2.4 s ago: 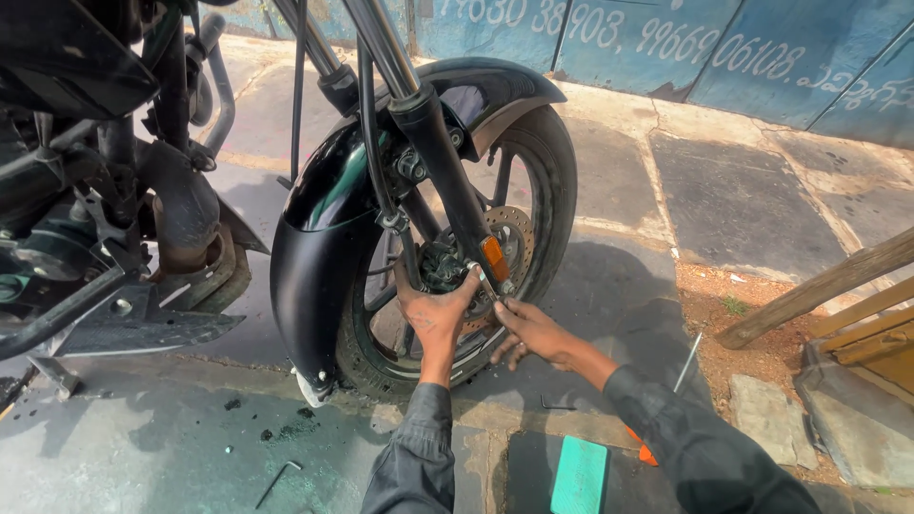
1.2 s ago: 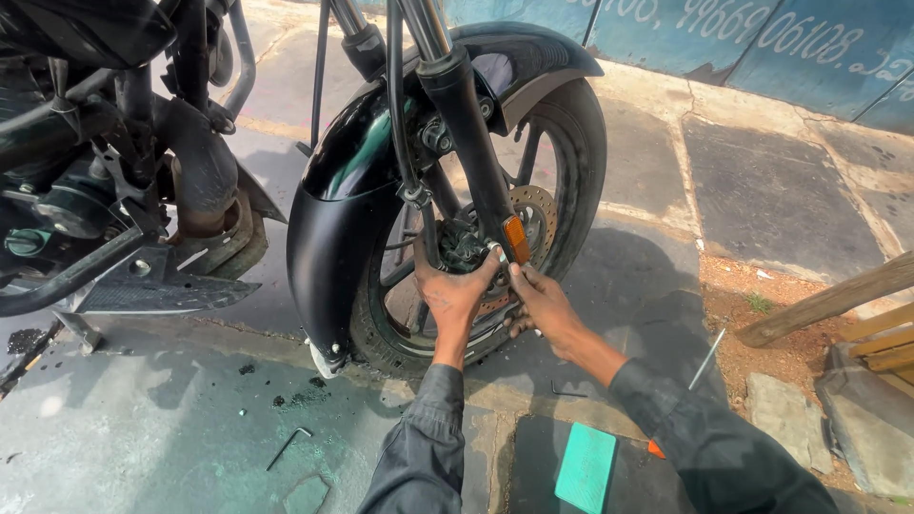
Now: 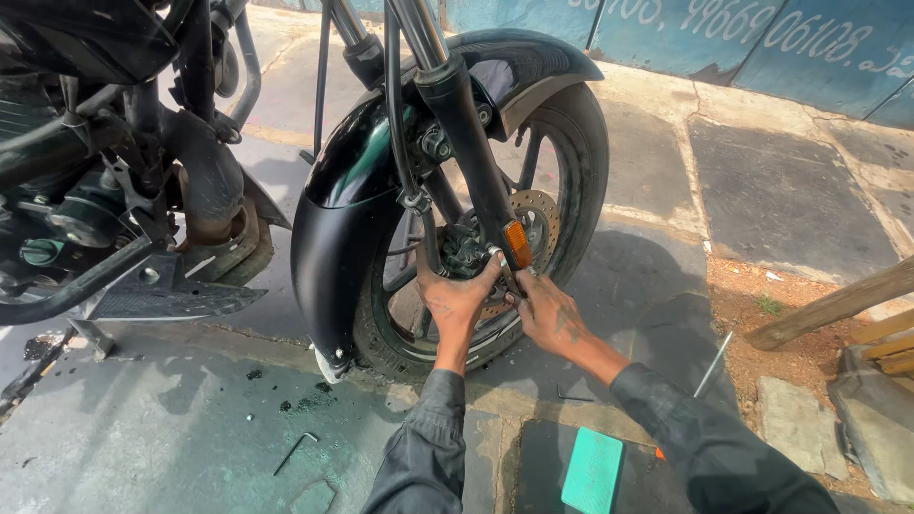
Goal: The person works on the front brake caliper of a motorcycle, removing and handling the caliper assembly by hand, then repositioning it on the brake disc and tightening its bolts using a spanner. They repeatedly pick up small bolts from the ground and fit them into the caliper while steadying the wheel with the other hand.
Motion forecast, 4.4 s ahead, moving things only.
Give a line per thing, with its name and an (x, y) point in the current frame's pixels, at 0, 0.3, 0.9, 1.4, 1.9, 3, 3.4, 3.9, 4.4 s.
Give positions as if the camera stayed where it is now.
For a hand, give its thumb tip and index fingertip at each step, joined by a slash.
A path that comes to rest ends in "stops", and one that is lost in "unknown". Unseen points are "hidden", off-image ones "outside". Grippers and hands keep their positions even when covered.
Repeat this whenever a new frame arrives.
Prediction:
silver offset ring spanner: (511, 281) (523, 281) (554, 212) (548, 205) (555, 211) (538, 257) (516, 205) (536, 200) (551, 212)
right hand: (513, 297)/(516, 283) (526, 282)/(522, 293) (531, 247)/(553, 230) (527, 242)/(547, 201) (528, 249)/(553, 215) (525, 262)/(553, 256) (509, 235)/(511, 204) (519, 244)/(529, 215) (519, 255)/(529, 213)

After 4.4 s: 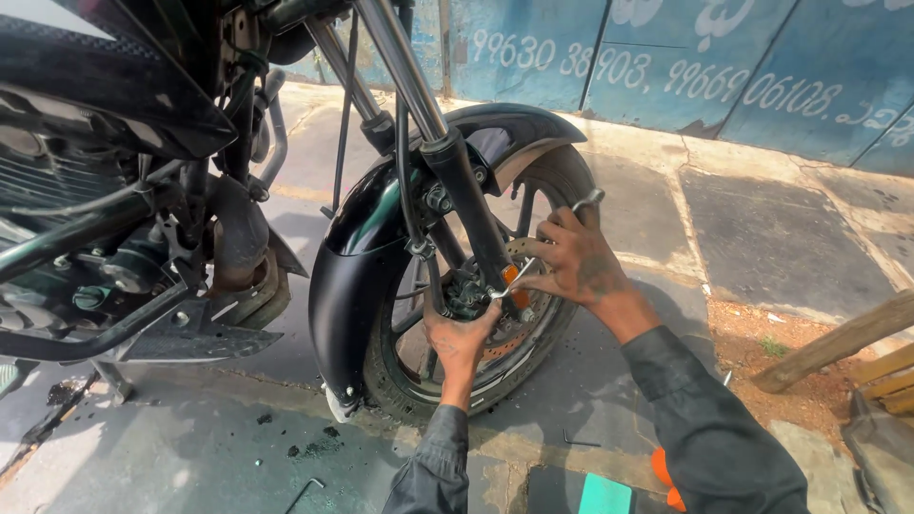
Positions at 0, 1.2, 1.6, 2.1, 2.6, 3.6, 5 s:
silver offset ring spanner: (543, 250) (540, 292) (512, 244) (540, 251) (544, 294) (521, 243) (522, 244)
right hand: (516, 291)/(523, 252) (525, 308)/(541, 296) (508, 286)/(508, 250) (519, 287)/(528, 251) (531, 306)/(550, 299) (513, 275)/(517, 245) (514, 276)/(517, 246)

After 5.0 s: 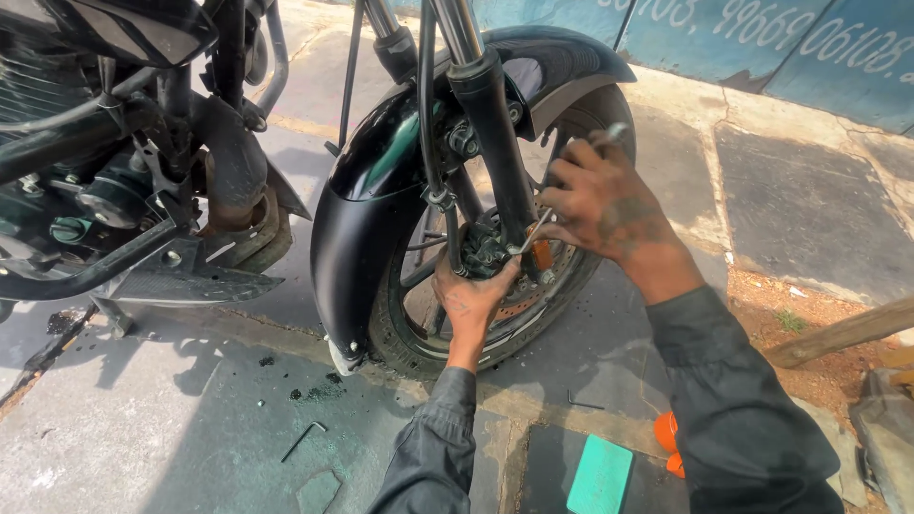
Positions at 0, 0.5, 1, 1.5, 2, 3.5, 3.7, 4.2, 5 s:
silver offset ring spanner: (557, 201) (592, 234) (569, 236) (528, 197) (586, 223) (578, 214) (566, 203) (587, 222) (593, 187)
right hand: (544, 237)/(551, 204) (564, 262)/(596, 244) (551, 256)/(571, 247) (529, 228)/(532, 202) (549, 259)/(582, 233) (553, 245)/(583, 216) (548, 249)/(567, 209) (557, 256)/(585, 225) (622, 117)/(637, 115)

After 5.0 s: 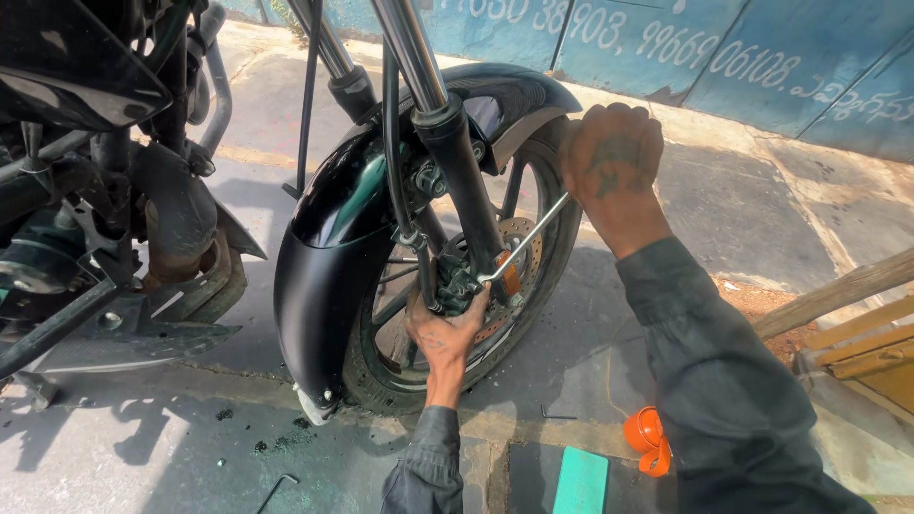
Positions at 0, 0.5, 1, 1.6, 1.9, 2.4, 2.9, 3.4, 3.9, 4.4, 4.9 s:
silver offset ring spanner: (554, 210) (559, 263) (549, 246) (543, 261) (552, 264) (551, 268) (544, 272) (500, 333) (522, 331) (468, 377) (541, 292)
left hand: (486, 290)/(445, 269) (487, 292)/(445, 274) (490, 288)/(447, 266) (487, 291)/(438, 259) (502, 313)/(431, 258) (500, 312)/(434, 264) (490, 315)/(426, 273) (482, 304)/(412, 268) (485, 309)/(412, 268) (481, 308)/(409, 272) (459, 281)/(437, 254)
right hand: (577, 141)/(591, 139) (589, 188)/(607, 184) (606, 168)/(620, 172) (521, 277)/(547, 267) (525, 302)/(552, 263) (529, 303)/(550, 269) (521, 308)/(538, 275) (496, 319)/(481, 322) (493, 314)/(492, 301) (492, 310)/(485, 302) (492, 305)/(480, 290)

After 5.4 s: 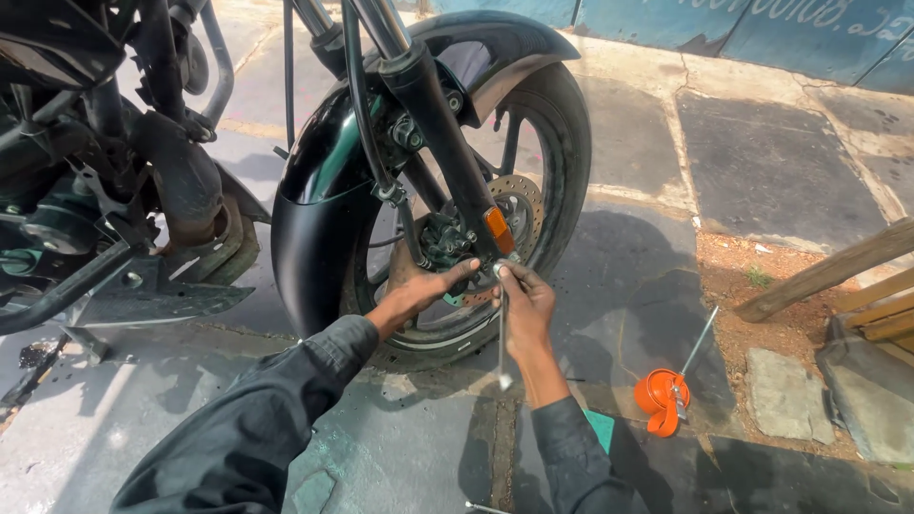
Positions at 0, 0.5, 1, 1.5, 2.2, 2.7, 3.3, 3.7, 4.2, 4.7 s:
silver offset ring spanner: (503, 326) (501, 325) (543, 286) (501, 330) (497, 334) (481, 338) (532, 289) (513, 312) (475, 353) (520, 302)
left hand: (478, 269)/(460, 242) (476, 270)/(468, 253) (480, 269)/(470, 252) (477, 270)/(464, 250) (478, 272)/(474, 259) (479, 274)/(471, 261) (478, 278)/(462, 259) (474, 276)/(459, 254) (477, 282)/(457, 255) (483, 287)/(452, 243)
right hand: (501, 274)/(499, 266) (492, 279)/(491, 274) (498, 282)/(497, 269) (504, 280)/(502, 271) (505, 285)/(504, 281) (499, 285)/(493, 283) (496, 283)/(494, 271) (499, 290)/(499, 279) (503, 290)/(499, 286) (499, 286)/(498, 277)

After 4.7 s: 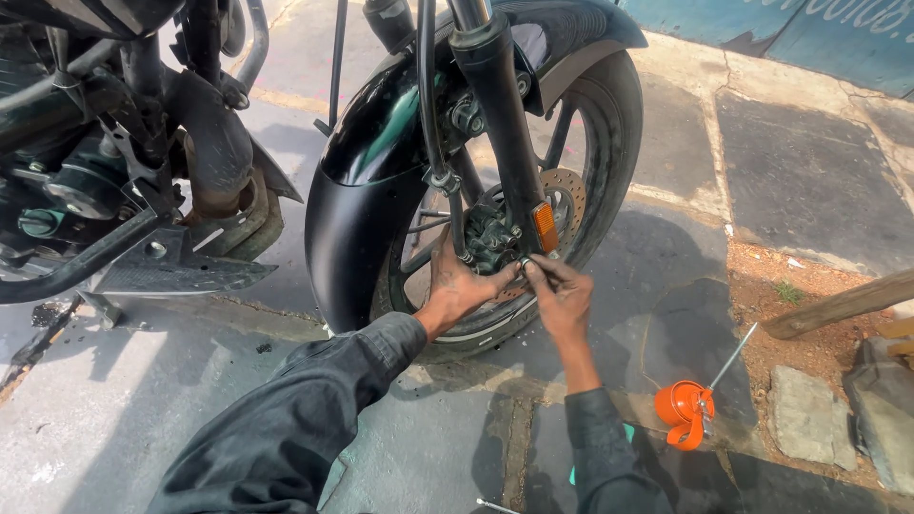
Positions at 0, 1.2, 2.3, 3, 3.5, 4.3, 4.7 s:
silver offset ring spanner: (550, 288) (560, 278) (546, 279) (549, 278) (551, 276) (565, 273) (510, 320)
left hand: (517, 271)/(486, 222) (515, 266)/(471, 221) stops

